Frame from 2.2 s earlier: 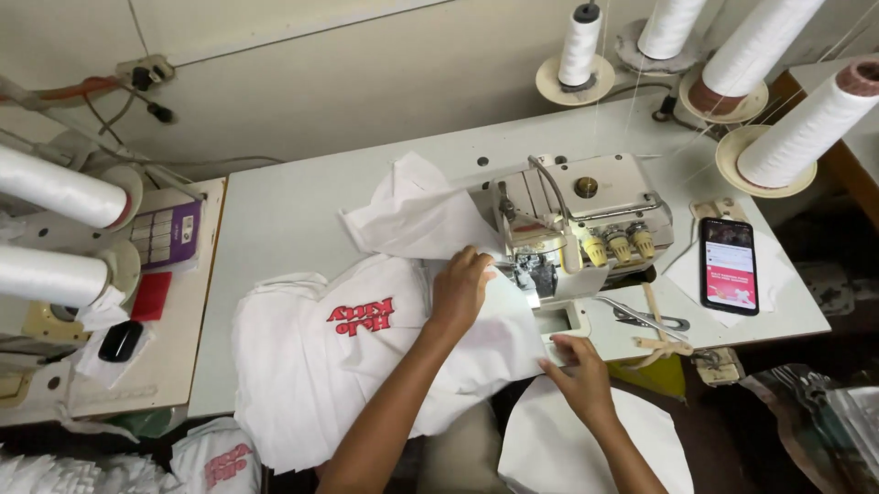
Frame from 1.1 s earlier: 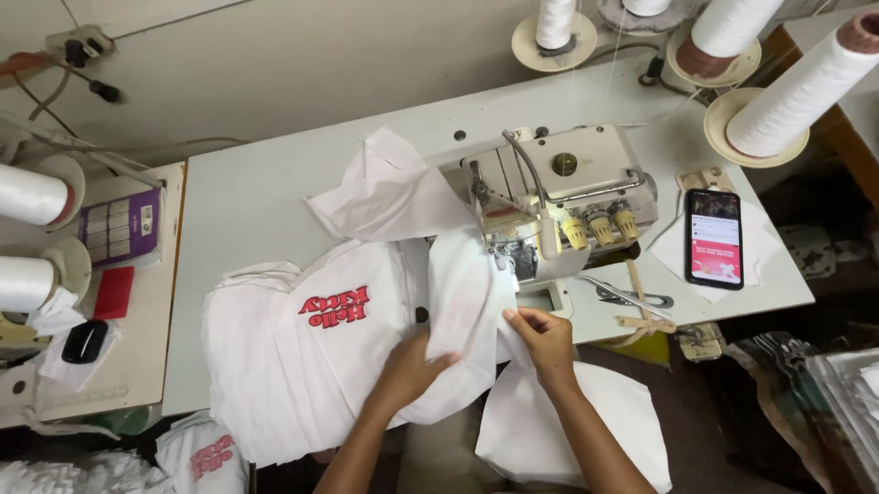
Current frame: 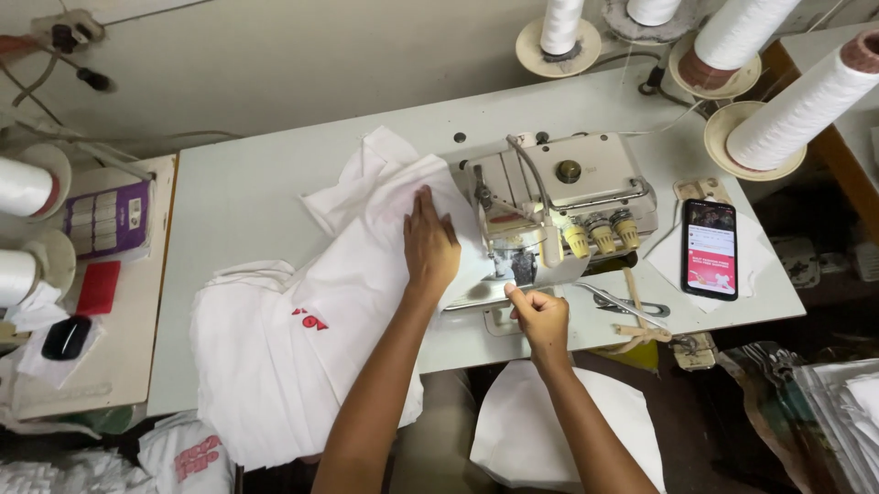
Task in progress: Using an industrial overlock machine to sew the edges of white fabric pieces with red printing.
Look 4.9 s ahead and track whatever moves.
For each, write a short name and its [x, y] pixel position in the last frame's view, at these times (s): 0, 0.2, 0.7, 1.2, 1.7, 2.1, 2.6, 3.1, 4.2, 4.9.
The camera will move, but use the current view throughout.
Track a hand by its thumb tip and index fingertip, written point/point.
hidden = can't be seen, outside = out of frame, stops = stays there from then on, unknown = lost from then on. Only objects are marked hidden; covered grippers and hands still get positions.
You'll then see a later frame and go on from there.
white two-layer fabric piece: [401, 254] [430, 252] [386, 214] [395, 214] stops
white fabric panel with red print: [302, 364] [302, 364] [302, 364] [296, 362] [318, 353] [359, 383] [398, 367] [414, 359] [414, 359] [425, 365]
plain white fabric panel: [563, 428] [563, 428] [563, 428] [563, 428] [563, 428] [563, 428] [563, 428] [563, 428] [576, 451] [453, 383]
left hand: [447, 220]/[425, 192] [424, 235]/[396, 222] [335, 202]/[330, 222] [379, 287]/[383, 284] [315, 332]/[314, 324] [442, 301]/[446, 300] [493, 288]/[481, 253] [490, 464]/[498, 462] [481, 403]/[492, 397] [495, 273]/[479, 263]
right hand: [507, 289]/[511, 317] [520, 306]/[524, 335] [532, 357]/[542, 393] [441, 366]/[464, 394] [367, 365]/[366, 340] [453, 384]/[469, 401] [517, 356]/[531, 370] [578, 430]/[574, 425] [650, 485]/[635, 465] [522, 368]/[523, 363]

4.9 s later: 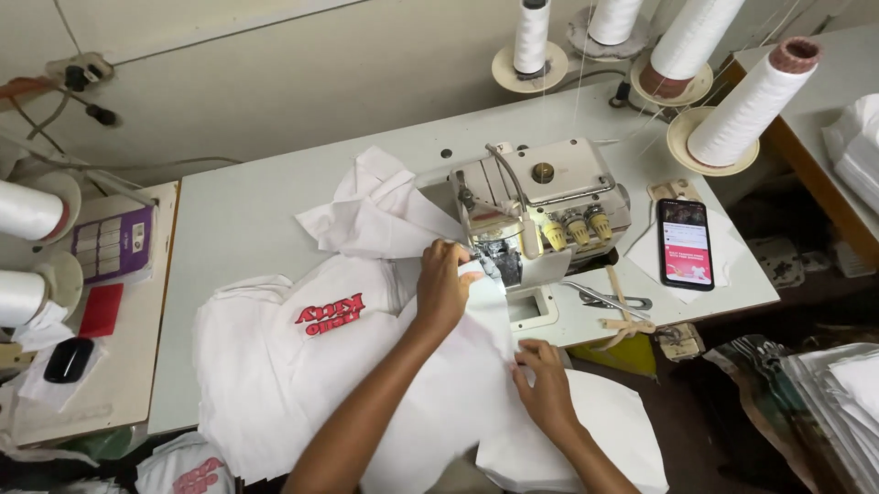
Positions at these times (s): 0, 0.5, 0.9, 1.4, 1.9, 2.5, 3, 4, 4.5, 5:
white fabric panel with red print: [417, 367] [426, 370] [460, 411] [444, 399] hidden hidden hidden hidden hidden hidden
plain white fabric panel: [446, 384] [439, 358] [470, 431] [452, 405] [458, 345] [460, 329] [431, 313] [389, 259] [363, 201] [387, 220]
white fabric panel with red print: [302, 350] [302, 350] [302, 350] [302, 350] [302, 350] [302, 350] [302, 350] [302, 350] [302, 350] [293, 366]
left hand: [480, 276]/[465, 267] [437, 299]/[439, 295] [350, 360]/[348, 350] [379, 297]/[381, 294] [468, 283]/[468, 282] [454, 258]/[458, 242] [373, 311]/[363, 276] [430, 229]/[401, 205] [289, 206]/[289, 184] [383, 293]/[375, 296]
right hand: [512, 367]/[513, 363] [503, 376]/[502, 370] [561, 414]/[563, 412] [534, 426]/[545, 404] [499, 331]/[499, 325] [505, 331]/[506, 327] [493, 340]/[494, 340] [498, 294]/[501, 320] [530, 346]/[548, 375] [431, 365]/[455, 390]

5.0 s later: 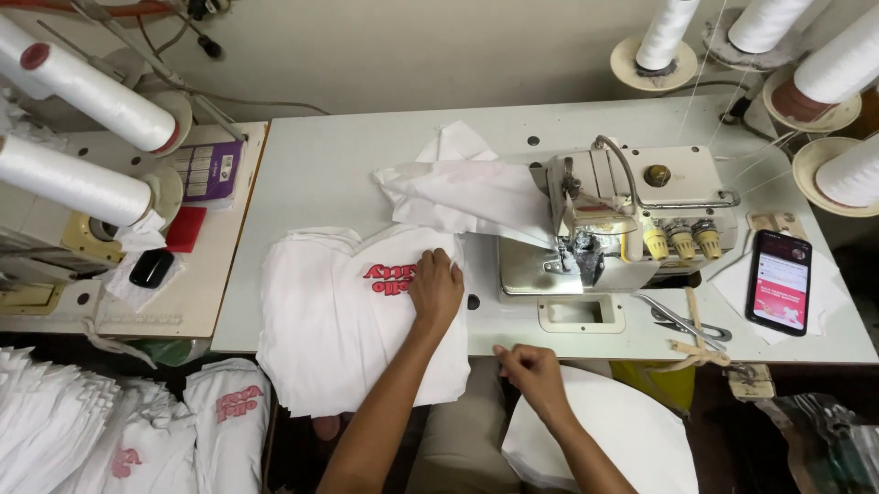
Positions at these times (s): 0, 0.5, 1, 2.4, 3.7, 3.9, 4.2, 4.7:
white fabric panel with red print: [368, 320] [398, 309] [490, 344] [439, 336] [439, 336] [448, 345] [464, 363] [504, 406]
plain white fabric panel: [602, 432] [602, 432] [602, 432] [626, 449] [529, 401] [513, 372] [506, 344] [546, 420]
left hand: [453, 268]/[445, 270] [397, 276]/[399, 283] [556, 283]/[558, 254] [525, 436]/[531, 450] [572, 266]/[557, 263] [555, 255]/[549, 257] [552, 270]/[540, 265] [449, 317]/[451, 317]
right hand: [497, 348]/[518, 378] [422, 358]/[431, 372] [568, 374]/[562, 380] outside/[548, 452] [596, 442]/[587, 431] [584, 369]/[576, 369] [560, 347]/[562, 342] [629, 442]/[632, 440]

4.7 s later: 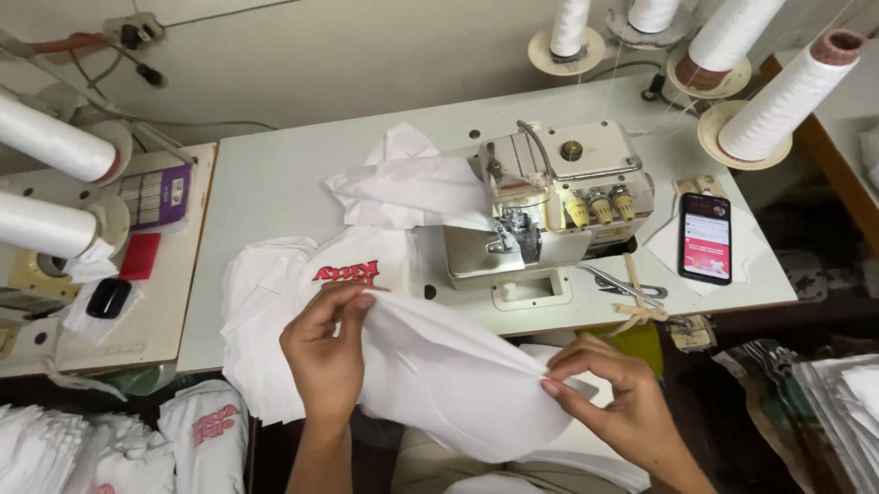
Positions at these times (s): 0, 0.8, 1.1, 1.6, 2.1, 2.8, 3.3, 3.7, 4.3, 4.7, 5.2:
white fabric panel with red print: [446, 377] [430, 330] [434, 336] [431, 336] [422, 342] [520, 358] [515, 377] [459, 328] hidden hidden hidden
plain white fabric panel: [460, 373] [439, 329] [443, 328] [444, 323] [429, 334] [523, 357] [513, 380] [464, 343] [479, 312] [474, 305] [444, 282]
left hand: [367, 293]/[369, 293] [415, 270]/[442, 276] [421, 267]/[443, 266] [423, 261]/[438, 263] [398, 260]/[409, 264] [410, 300]/[413, 291] [395, 329]/[404, 326] [461, 211]/[471, 209] [508, 269]/[505, 249] [481, 232]/[484, 222] [394, 272]/[391, 239]
right hand: [542, 386]/[545, 384] [453, 390]/[461, 382] [465, 351]/[487, 345] [482, 356]/[492, 357] [474, 348]/[474, 336] [633, 359]/[639, 357] [637, 442]/[629, 434] [541, 354]/[547, 346] [528, 298]/[528, 297] [518, 304]/[524, 300] [506, 308]/[506, 309]

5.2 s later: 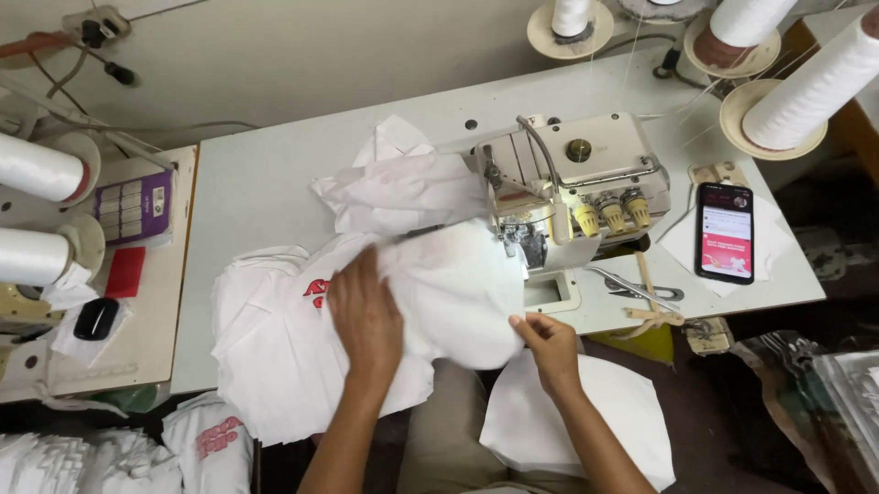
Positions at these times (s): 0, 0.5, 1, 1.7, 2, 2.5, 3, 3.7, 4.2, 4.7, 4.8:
plain white fabric panel: [446, 295] [418, 246] [413, 235] [403, 183] stops
white fabric panel with red print: [295, 343] [295, 343] [295, 343] [295, 343] [309, 346] [328, 370] [408, 351] [422, 347] stops
plain white fabric panel: [574, 423] [574, 423] [574, 423] [574, 423] [574, 423] [574, 423] [574, 423] [574, 423] [582, 421] [547, 450] [476, 460]
left hand: [392, 292]/[386, 257] [487, 232]/[470, 199] [436, 201]/[408, 180] [386, 253]/[373, 242] [377, 272]/[380, 278] [418, 267]/[422, 267] [508, 281]/[490, 239] [487, 441]/[493, 446] [502, 430]/[503, 428] [454, 379]/[460, 371] [410, 363]/[420, 353]
right hand: [514, 319]/[514, 319] [518, 293]/[516, 301] [528, 281]/[534, 308] [511, 343]/[532, 376] [404, 353]/[411, 337] [439, 365]/[454, 383] [518, 352]/[525, 365] [572, 430]/[566, 425] [545, 459]/[548, 440] [599, 470]/[586, 457] [542, 486]/[538, 483]

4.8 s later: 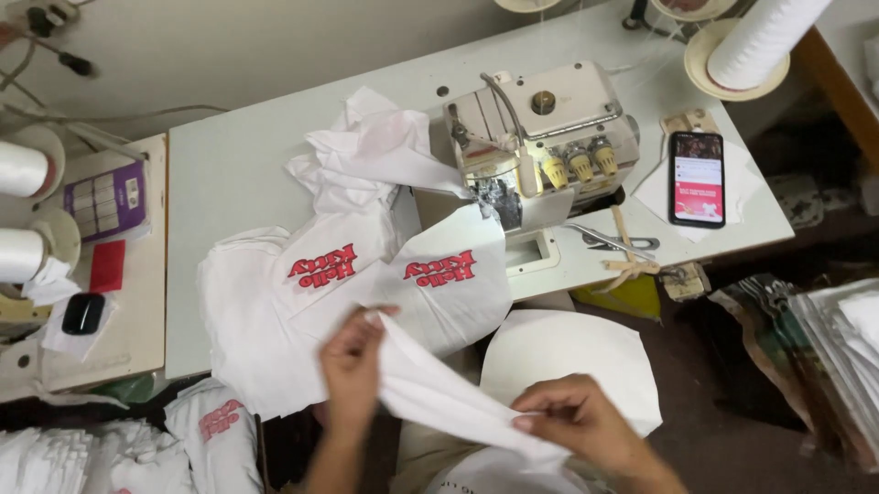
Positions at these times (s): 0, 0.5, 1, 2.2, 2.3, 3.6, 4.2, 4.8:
white fabric panel with red print: [405, 295] [407, 309] [408, 320] [448, 299] hidden hidden hidden hidden
plain white fabric panel: [453, 398] [431, 336] [421, 309] [460, 304] [461, 273] [433, 242] [394, 205] [391, 202]
left hand: [389, 320]/[399, 309] [481, 221]/[466, 214] [417, 243]/[426, 243] [458, 199]/[457, 197] [465, 203]/[459, 198] [405, 237]/[388, 204] [451, 173]/[428, 143] [414, 257]/[443, 279]
right hand: [520, 420]/[516, 419] [501, 311]/[498, 302] [494, 332]/[493, 329] [533, 303]/[540, 285] [515, 281]/[526, 260] [498, 277]/[500, 276] [494, 228]/[497, 248] [539, 268]/[548, 297]

